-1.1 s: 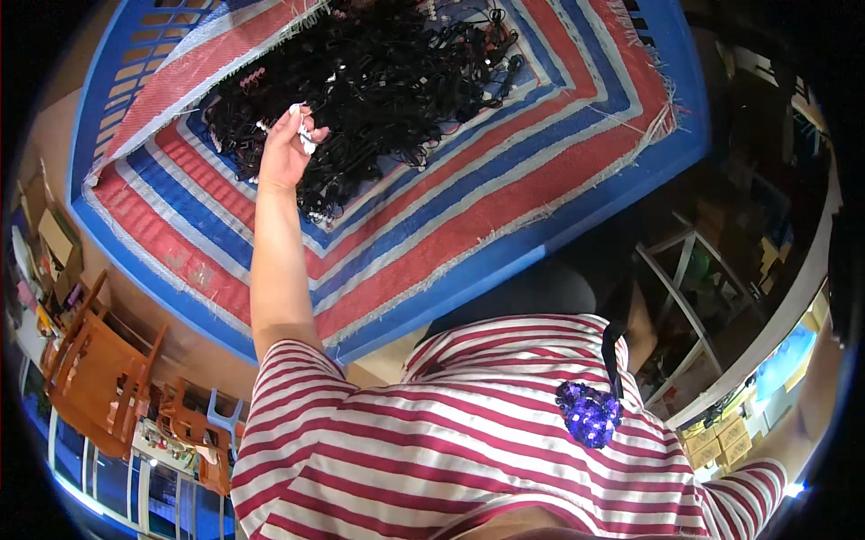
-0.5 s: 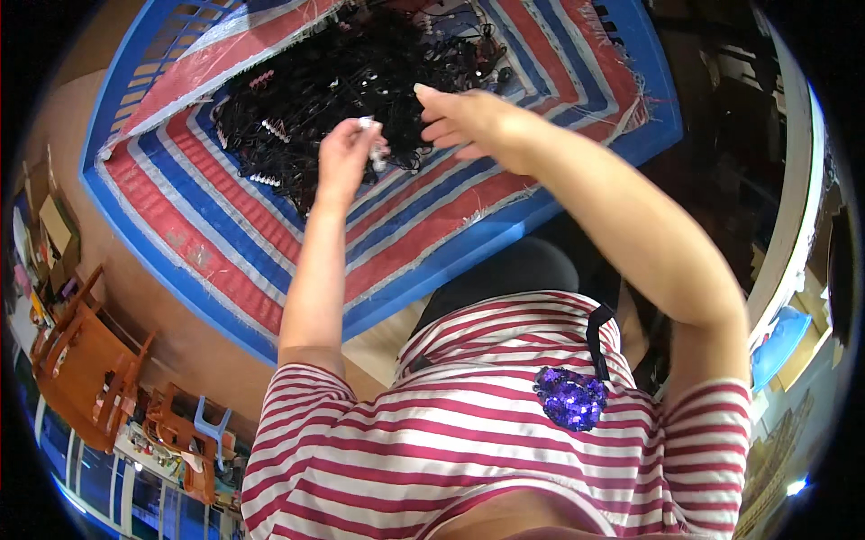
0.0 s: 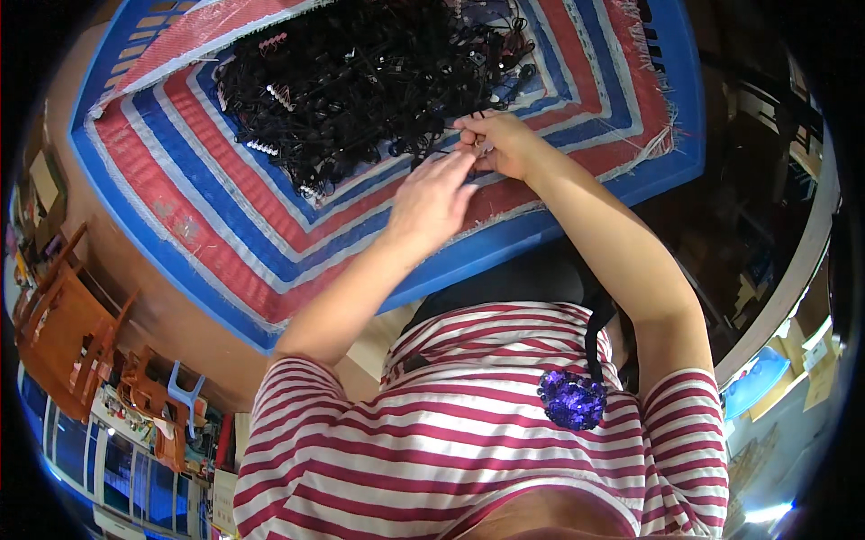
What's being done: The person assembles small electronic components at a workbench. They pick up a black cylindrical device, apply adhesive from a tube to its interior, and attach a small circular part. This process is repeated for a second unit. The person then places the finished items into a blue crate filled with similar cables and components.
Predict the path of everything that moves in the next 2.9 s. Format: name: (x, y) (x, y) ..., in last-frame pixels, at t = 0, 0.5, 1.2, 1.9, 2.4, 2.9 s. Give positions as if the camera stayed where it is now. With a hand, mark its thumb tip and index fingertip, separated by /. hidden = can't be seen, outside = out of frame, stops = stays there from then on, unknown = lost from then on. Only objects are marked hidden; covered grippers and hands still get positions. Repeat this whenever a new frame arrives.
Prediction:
small white beaded hair clips: (478, 140) (503, 169) (485, 240) hidden hidden hidden
bundle of black corded devices: hidden (431, 119) (458, 116) (385, 117) hidden hidden
left hand: (466, 182)/(469, 159) (403, 126)/(430, 138) (451, 92)/(476, 114) (403, 122)/(422, 83) unknown
right hand: (459, 117)/(454, 125) (500, 123)/(489, 132) (461, 195)/(460, 209) (459, 314)/(457, 264) (723, 379)/(723, 335) (759, 352)/(747, 310)

